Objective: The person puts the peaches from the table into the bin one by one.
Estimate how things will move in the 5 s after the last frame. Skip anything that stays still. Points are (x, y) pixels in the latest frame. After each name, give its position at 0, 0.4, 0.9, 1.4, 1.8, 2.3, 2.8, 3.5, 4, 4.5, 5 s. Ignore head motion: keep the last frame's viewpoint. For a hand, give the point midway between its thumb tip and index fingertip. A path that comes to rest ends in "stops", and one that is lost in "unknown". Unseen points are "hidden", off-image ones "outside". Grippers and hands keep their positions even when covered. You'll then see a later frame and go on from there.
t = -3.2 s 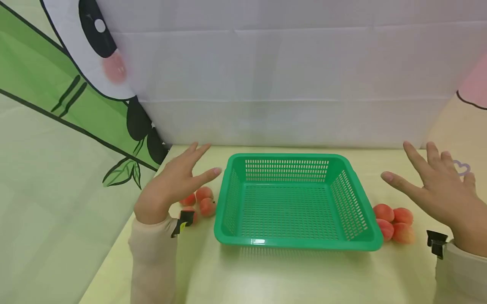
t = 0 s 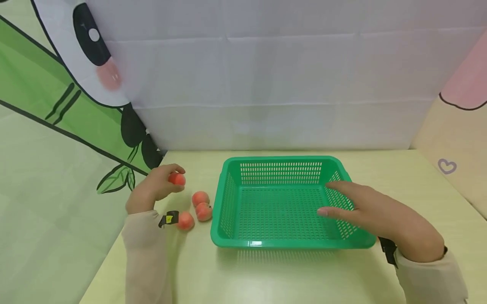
small peach: (177, 180) (174, 172) (173, 169) (182, 166) (193, 160) (213, 163) (228, 167) (239, 167) (250, 175) (253, 181) hidden
left hand: (179, 181) (175, 172) (174, 169) (185, 165) (194, 159) (214, 164) (227, 171) (238, 170) (244, 180) (246, 182) (249, 182)
right hand: (316, 197) (296, 218) (299, 238) (303, 253) stops

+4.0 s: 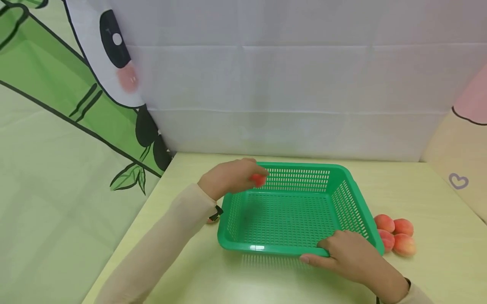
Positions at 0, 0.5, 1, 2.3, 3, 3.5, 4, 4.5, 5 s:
left hand: (253, 185) (254, 186) (257, 187) (257, 194) (256, 194) (255, 196) (255, 201) stops

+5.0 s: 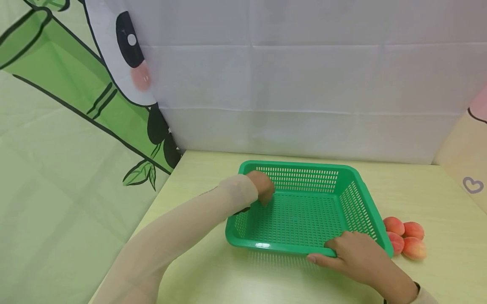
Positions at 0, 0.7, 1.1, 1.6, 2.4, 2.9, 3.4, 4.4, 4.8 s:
left hand: (260, 199) (265, 186) (269, 176) (265, 167) (229, 172) (215, 178) (210, 193) (206, 209) (207, 216)

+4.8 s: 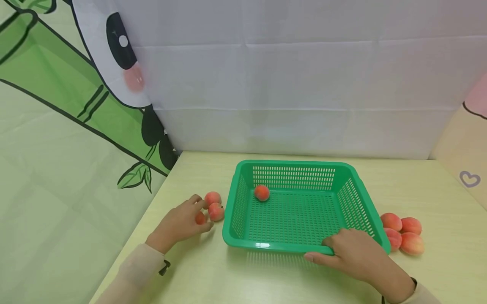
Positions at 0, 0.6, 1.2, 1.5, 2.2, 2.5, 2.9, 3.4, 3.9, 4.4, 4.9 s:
small peach: (199, 219) (199, 220) (195, 216) (191, 206) (193, 197) (196, 193) (199, 191) (205, 189) (207, 187) (209, 186) (214, 183)
left hand: (204, 217) (200, 222) (195, 215) (192, 205) (192, 197) (195, 193) (197, 190) (202, 188) (206, 186) (208, 185) (212, 183)

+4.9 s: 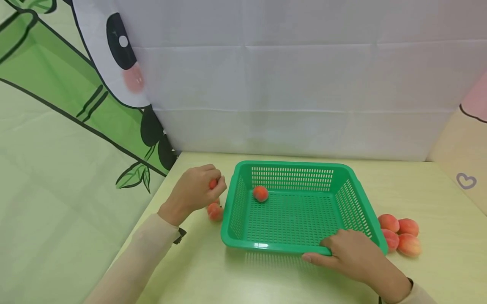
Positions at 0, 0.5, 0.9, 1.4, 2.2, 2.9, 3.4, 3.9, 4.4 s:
small peach: (212, 183) (215, 182) (218, 181) (221, 182) (224, 182) (226, 182) (228, 181) (230, 180) (233, 181)
left hand: (211, 183) (214, 183) (217, 181) (220, 182) (222, 183) (224, 184) (225, 183) (228, 183) (230, 183)

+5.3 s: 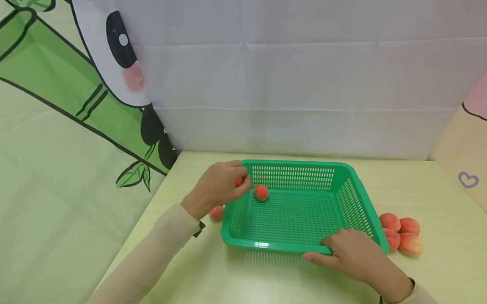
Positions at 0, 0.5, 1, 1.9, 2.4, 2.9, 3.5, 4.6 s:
small peach: (238, 181) (240, 181) (241, 180) (246, 179) (248, 179) (252, 179) (254, 176) (263, 171)
left hand: (234, 183) (236, 183) (237, 183) (241, 181) (244, 181) (247, 181) (247, 179) (257, 174)

